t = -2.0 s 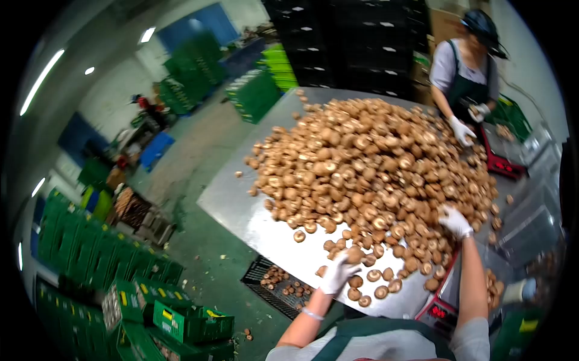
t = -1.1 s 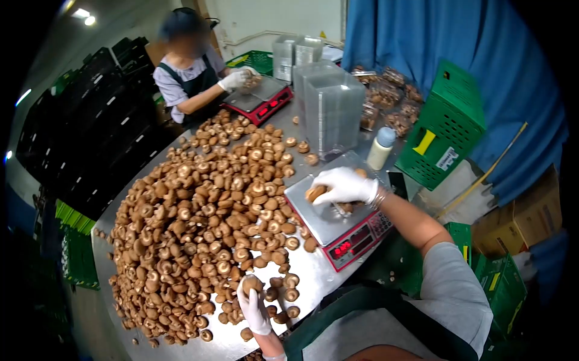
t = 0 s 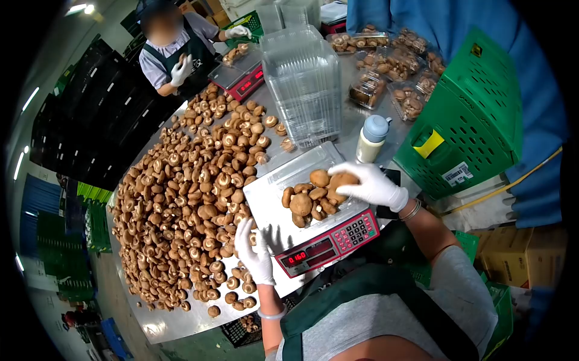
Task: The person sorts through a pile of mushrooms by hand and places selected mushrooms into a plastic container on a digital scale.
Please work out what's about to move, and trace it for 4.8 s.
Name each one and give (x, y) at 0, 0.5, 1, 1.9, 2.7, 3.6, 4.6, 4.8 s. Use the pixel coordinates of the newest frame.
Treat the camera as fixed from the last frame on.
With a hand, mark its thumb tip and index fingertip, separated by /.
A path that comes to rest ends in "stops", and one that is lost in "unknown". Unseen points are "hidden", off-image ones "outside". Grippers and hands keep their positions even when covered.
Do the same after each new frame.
brown shiitake mushroom: (301, 205) (301, 205) (272, 263) (222, 288) (199, 337) (185, 317) (299, 206) (299, 206)
brown shiitake mushroom: (344, 182) (321, 175) hidden hidden hidden hidden hidden hidden
left hand: (260, 232)/(250, 223) (278, 234)/(271, 224) (258, 262)/(270, 255) (220, 295)/(223, 279) (212, 332)/(206, 326) (195, 316)/(198, 302) (274, 220)/(267, 204) (270, 222)/(260, 211)
right hand: (340, 192)/(332, 174) (314, 177)/(317, 165) (286, 208)/(285, 197) (209, 265)/(203, 248) (189, 276)/(193, 276) (210, 292)/(206, 285) (331, 156)/(330, 141) (327, 146)/(326, 133)

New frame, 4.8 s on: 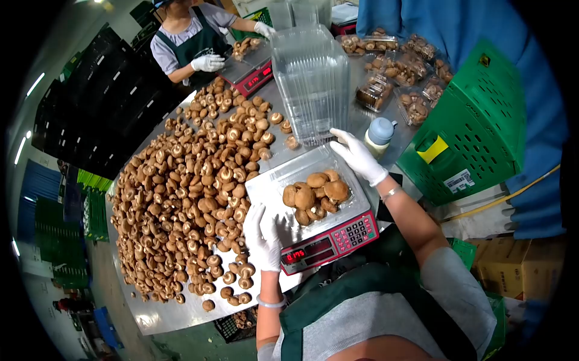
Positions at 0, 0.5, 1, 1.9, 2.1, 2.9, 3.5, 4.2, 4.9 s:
empty clear plastic clamshell container: hidden hidden hidden hidden (312, 69) (321, 192) (322, 188) stops
brown shiitake mushroom: hidden hidden hidden hidden hidden hidden (163, 309) (204, 304) (228, 337)
left hand: (272, 218)/(262, 206) (311, 217)/(289, 193) (285, 234)/(284, 232) (333, 255)/(341, 227) (345, 281)/(351, 252) (333, 305)/(327, 293) (197, 342)/(201, 329) (191, 299)/(200, 292) (200, 346)/(210, 342)
right hand: (332, 145)/(332, 132) (330, 142)/(323, 132) (342, 202)/(342, 209) (305, 84)/(305, 66) (309, 75)/(312, 73) (338, 222)/(332, 215) (198, 213)/(201, 200) (200, 261)/(194, 253) (190, 277)/(190, 273)

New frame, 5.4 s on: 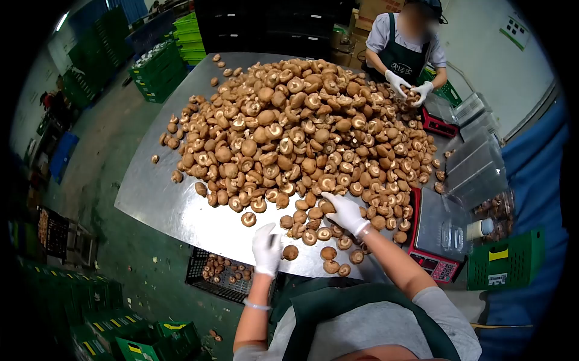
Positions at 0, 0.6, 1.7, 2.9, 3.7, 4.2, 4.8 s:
left hand: (281, 233)/(276, 225) (318, 230)/(312, 222) (224, 252)/(213, 246) (325, 165)/(330, 148) (322, 219)/(324, 204) stops
right hand: (328, 216)/(325, 196) (327, 215)/(324, 202) (340, 211)/(337, 204) (343, 154)/(335, 139) (358, 206)/(356, 188) stops

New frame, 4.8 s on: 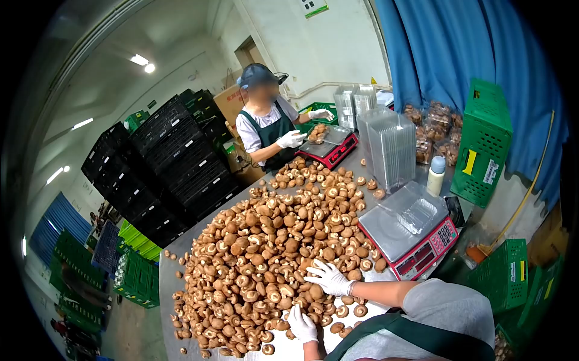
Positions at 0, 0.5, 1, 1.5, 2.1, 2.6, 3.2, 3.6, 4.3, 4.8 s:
left hand: (305, 315)/(297, 305) (306, 315)/(297, 304) (306, 314)/(297, 304) (305, 314)/(297, 304) (306, 315)/(297, 305) (306, 314)/(297, 305) (305, 315)/(297, 305) (305, 314)/(297, 305) (305, 314)/(297, 304) (290, 311)/(285, 305)

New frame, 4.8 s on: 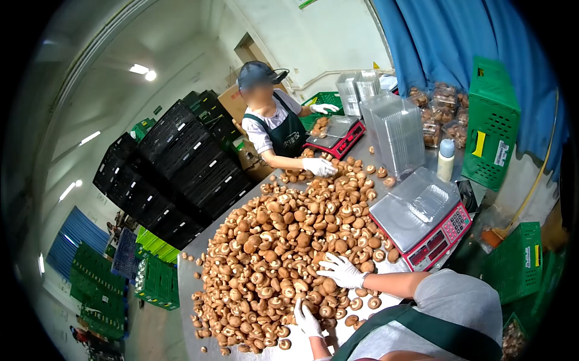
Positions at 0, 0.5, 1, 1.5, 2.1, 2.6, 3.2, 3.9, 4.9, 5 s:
left hand: (304, 306)/(299, 300) (279, 351)/(273, 349) (308, 319)/(295, 316) (313, 319)/(306, 314) stops

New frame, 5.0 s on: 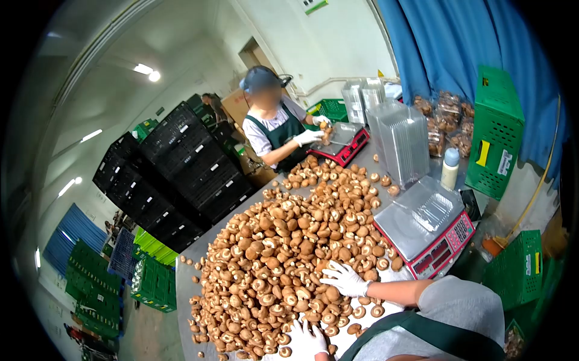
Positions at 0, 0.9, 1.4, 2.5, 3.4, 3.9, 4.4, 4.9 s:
large brown shiitake mushroom: hidden hidden hidden hidden (336, 340) (333, 349) outside outside
left hand: (315, 327)/(306, 322) (315, 327)/(307, 322) (304, 340)/(289, 336) (322, 316)/(325, 309) (315, 343)/(329, 331) (316, 353)/(321, 339) outside outside
right hand: (336, 285)/(322, 280) (335, 285)/(321, 280) (345, 289)/(332, 282) (321, 303)/(316, 292) (315, 270)/(316, 269) (313, 334)/(306, 331) (309, 285)/(296, 280) (298, 278)/(284, 291)

